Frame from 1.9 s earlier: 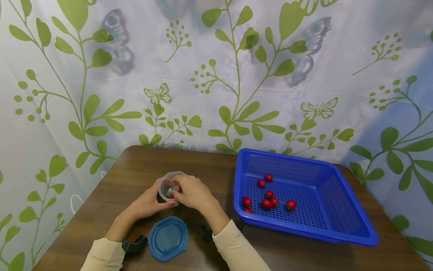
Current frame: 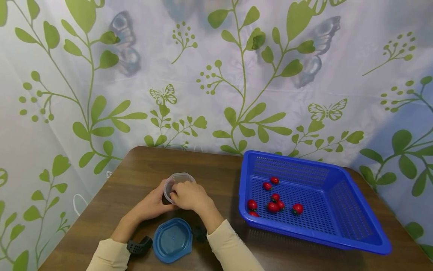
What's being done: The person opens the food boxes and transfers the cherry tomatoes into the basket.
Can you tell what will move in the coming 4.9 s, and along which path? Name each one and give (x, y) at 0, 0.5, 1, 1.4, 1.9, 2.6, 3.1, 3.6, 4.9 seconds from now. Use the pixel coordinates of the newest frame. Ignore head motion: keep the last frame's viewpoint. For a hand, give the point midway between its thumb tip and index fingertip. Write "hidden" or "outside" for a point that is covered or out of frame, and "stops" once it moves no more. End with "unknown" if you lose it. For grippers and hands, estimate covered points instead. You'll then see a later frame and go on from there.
small red cherry tomato with green stem: hidden hidden (176, 191) (176, 189) (177, 188) (182, 187) (187, 184) (192, 183) (213, 176)
right hand: (176, 198) (171, 196) (170, 196) (172, 193) (174, 191) (179, 189) (184, 188) (189, 186) (211, 178)

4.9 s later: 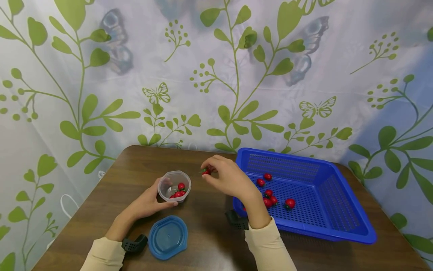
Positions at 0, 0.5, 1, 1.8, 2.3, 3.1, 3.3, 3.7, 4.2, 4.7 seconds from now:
small red cherry tomato with green stem: (207, 172) (218, 170) (230, 167) (248, 166) (257, 167) (250, 189) stops
right hand: (205, 175) (216, 173) (229, 170) (250, 168) (258, 167) (265, 167) unknown

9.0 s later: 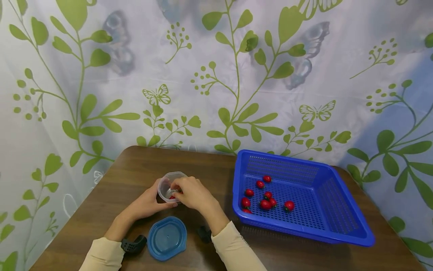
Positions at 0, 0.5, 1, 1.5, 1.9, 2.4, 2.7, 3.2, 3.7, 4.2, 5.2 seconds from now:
round red cherry tomato: hidden hidden hidden (174, 197) (175, 195) (177, 193) (178, 189) (183, 184) (191, 180) (199, 178) (216, 172)
right hand: (174, 193) (175, 193) (176, 194) (176, 194) (176, 192) (177, 188) (179, 186) (183, 179) (192, 176) (200, 173) (218, 167)

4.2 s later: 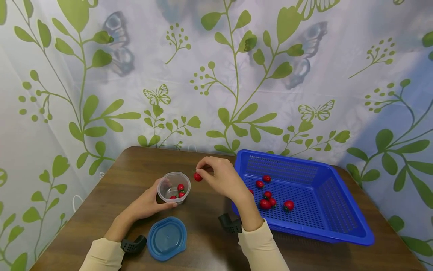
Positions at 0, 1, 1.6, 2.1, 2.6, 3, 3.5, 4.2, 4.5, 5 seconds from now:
round red cherry tomato: (198, 177) (215, 171) (227, 170) (237, 169) (245, 169) (251, 171) (258, 172) (259, 195) stops
right hand: (199, 172) (217, 167) (230, 165) (240, 164) (249, 164) (254, 168) (262, 168) (263, 169) (260, 169) (252, 166)

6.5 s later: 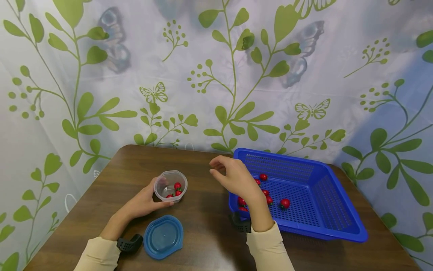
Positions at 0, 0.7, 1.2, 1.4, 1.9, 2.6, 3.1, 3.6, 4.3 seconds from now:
right hand: (213, 170) (198, 175) (190, 177) (187, 179) (180, 182) (173, 184) (173, 188) (174, 190) (168, 192)

